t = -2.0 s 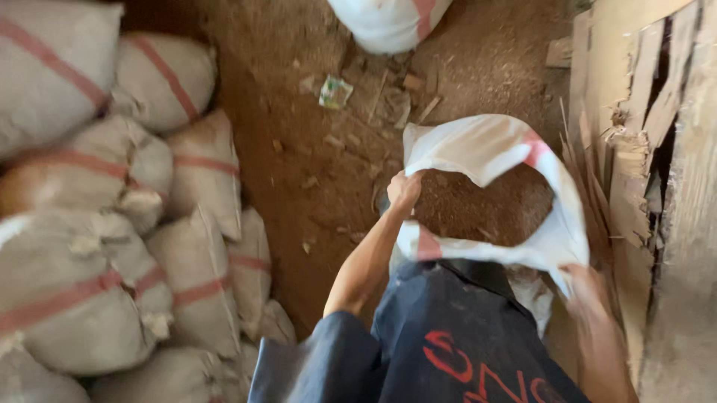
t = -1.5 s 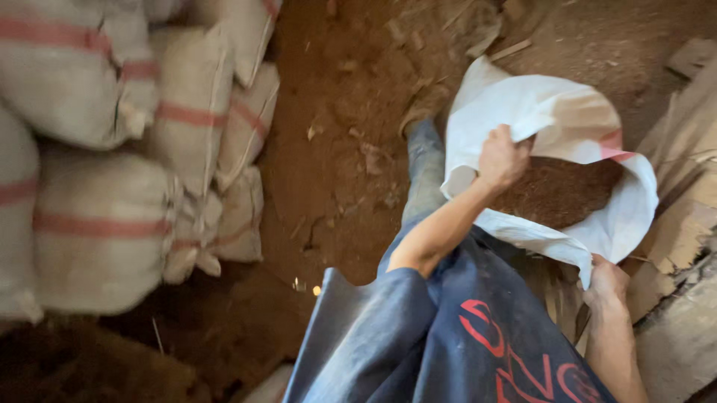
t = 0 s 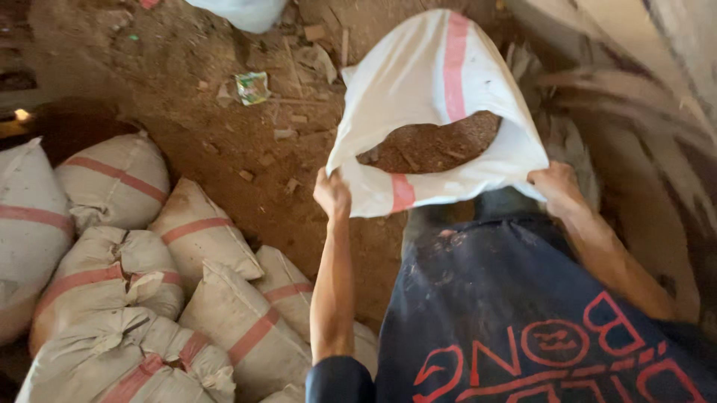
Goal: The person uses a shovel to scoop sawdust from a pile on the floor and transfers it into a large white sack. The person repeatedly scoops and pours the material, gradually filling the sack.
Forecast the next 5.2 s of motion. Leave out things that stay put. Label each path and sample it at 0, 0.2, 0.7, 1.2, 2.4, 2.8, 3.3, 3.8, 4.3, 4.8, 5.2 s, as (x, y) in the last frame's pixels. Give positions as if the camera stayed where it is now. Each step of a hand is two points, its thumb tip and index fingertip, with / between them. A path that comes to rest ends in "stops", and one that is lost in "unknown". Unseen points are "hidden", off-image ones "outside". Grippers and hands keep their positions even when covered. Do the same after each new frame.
white sack with red stripe: (435, 121) (444, 97) (450, 87) (447, 115) (451, 83) (460, 66) (496, 87) (479, 91) (485, 97) (421, 92) (421, 92)
left hand: (334, 169)/(334, 170) (347, 101)/(346, 106) (381, 49)/(378, 32) (320, 92)/(340, 107) (355, 31)/(350, 16) (391, 62)/(400, 29) (406, 111)/(410, 109) (401, 58)/(400, 48) (379, 8)/outside (469, 212)/(463, 201) (602, 285)/(593, 273)
right hand: (527, 184)/(527, 184) (535, 125)/(539, 132) (507, 112)/(519, 117) (520, 160)/(528, 167) (457, 69)/(450, 54) (469, 1)/outside (515, 138)/(512, 140) (505, 117)/(507, 98) (527, 134)/(556, 103) (544, 228)/(542, 217) (631, 282)/(630, 272)

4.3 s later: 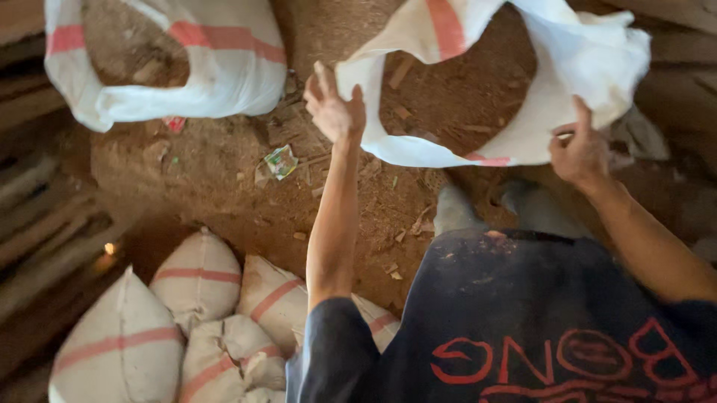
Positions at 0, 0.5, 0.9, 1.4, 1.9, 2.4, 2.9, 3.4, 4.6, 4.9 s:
white sack with red stripe: (487, 78) (420, 102) stops
shovel with white blade and wooden handle: (608, 132) (608, 132) (608, 132) (614, 113) (635, 99) (563, 165) (627, 160) (623, 167) (655, 175) (548, 190)
left hand: (355, 90)/(315, 64) (526, 230)/(515, 222) (711, 241)/(694, 230) (622, 212)/(612, 211) (597, 196)/(590, 193) (622, 211)/(623, 205) (675, 199)/(671, 203) (695, 199)/(661, 206) (703, 205)/(692, 206) (615, 217)/(609, 216)
right hand: (557, 135)/(577, 95) (615, 209)/(608, 196) outside (630, 159)/(630, 142) (563, 157)/(562, 142) (598, 220)/(593, 206) outside outside outside (655, 228)/(646, 216)

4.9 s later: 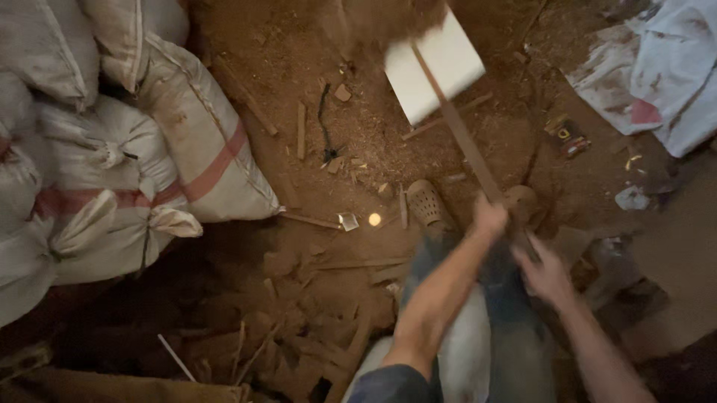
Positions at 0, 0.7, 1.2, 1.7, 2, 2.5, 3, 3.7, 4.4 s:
shovel with white blade and wooden handle: (465, 143) (461, 184) (401, 272) (347, 324) (301, 295) (311, 261) (322, 182) (195, 84) (308, 66)
left hand: (508, 202)/(500, 196) (508, 233)/(484, 218) (458, 373)/(428, 320) (311, 394)/(304, 393) (258, 356)/(243, 361) outside (187, 341)/(161, 370) outside (256, 237)/(223, 225)
right hand: (519, 255)/(529, 238) (528, 327)/(545, 293) (454, 305)/(441, 291) (358, 292)/(360, 296) (321, 272)/(322, 279) (321, 236)/(334, 202) (336, 166)/(340, 141) (237, 82)/(246, 70) (314, 100)/(349, 62)

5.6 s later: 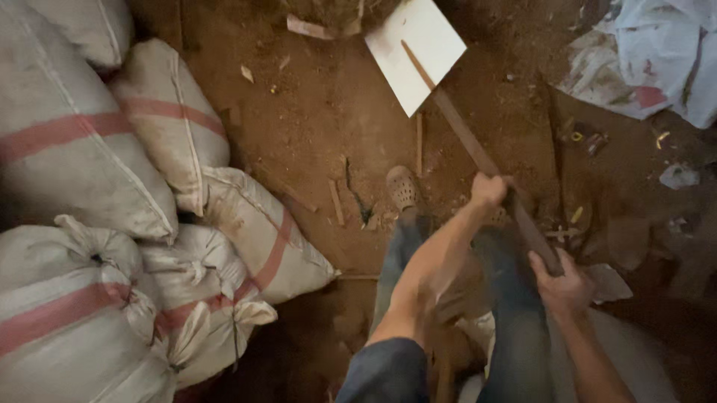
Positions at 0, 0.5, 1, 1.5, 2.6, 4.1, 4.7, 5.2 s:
shovel with white blade and wooden handle: (465, 134) (462, 122) (516, 162) (469, 155) (425, 37) (296, 23) (351, 34) outside
left hand: (501, 172)/(492, 173) (509, 168)/(488, 167) (558, 216)/(534, 216) (507, 201)/(490, 207) (435, 70)/(437, 84) (344, 73)/(329, 76) (376, 127)/(393, 129) (336, 49)/(342, 51)
right hand: (524, 257)/(549, 247) (538, 266)/(552, 259) (563, 288)/(581, 289) (524, 265)/(543, 262) (471, 181)/(498, 173) (367, 158)/(381, 144) (388, 134)/(395, 102) (356, 114)/(361, 79)

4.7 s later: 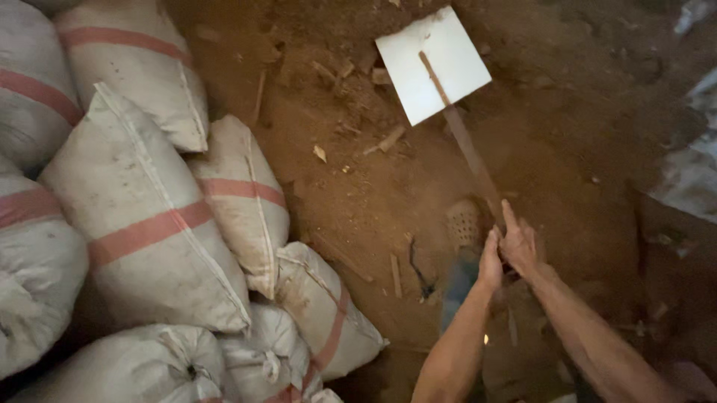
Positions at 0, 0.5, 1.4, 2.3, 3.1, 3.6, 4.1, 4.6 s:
shovel with white blade and wooden handle: (459, 134) (400, 99) (495, 216) (417, 95) (520, 132) (435, 107) (424, 106) (393, 56)
left hand: (488, 228)/(501, 227) (464, 159)/(461, 157) (542, 230)/(511, 220) (474, 145)/(476, 147) (466, 153)/(460, 152) (415, 150)/(414, 153) (418, 130)/(416, 135) (414, 88)/(413, 93)
right hand: (498, 234)/(506, 200) (481, 223)/(486, 187) (593, 297)/(585, 265) (486, 193)/(492, 156) (589, 216)/(612, 197) (468, 162)/(491, 158) (434, 128)/(451, 135) (396, 56)/(415, 70)

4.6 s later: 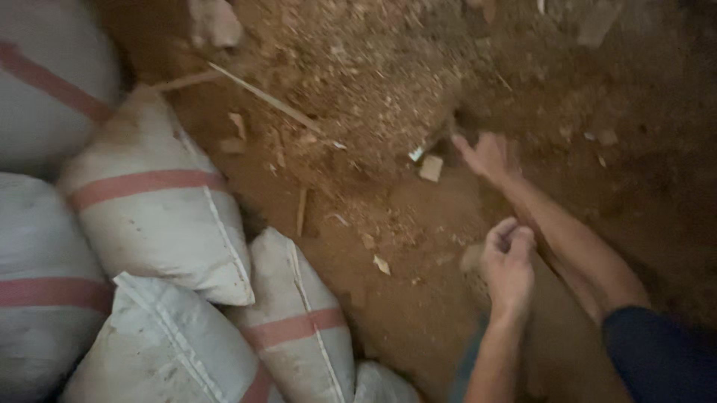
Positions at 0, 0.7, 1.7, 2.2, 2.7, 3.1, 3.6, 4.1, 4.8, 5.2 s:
shovel with white blade and wooden handle: (450, 134) (525, 134) hidden hidden hidden hidden hidden hidden hidden outside
left hand: (524, 229)/(516, 221) (497, 244)/(488, 231) unknown
right hand: (457, 138)/(481, 140) (538, 150)/(580, 135) unknown

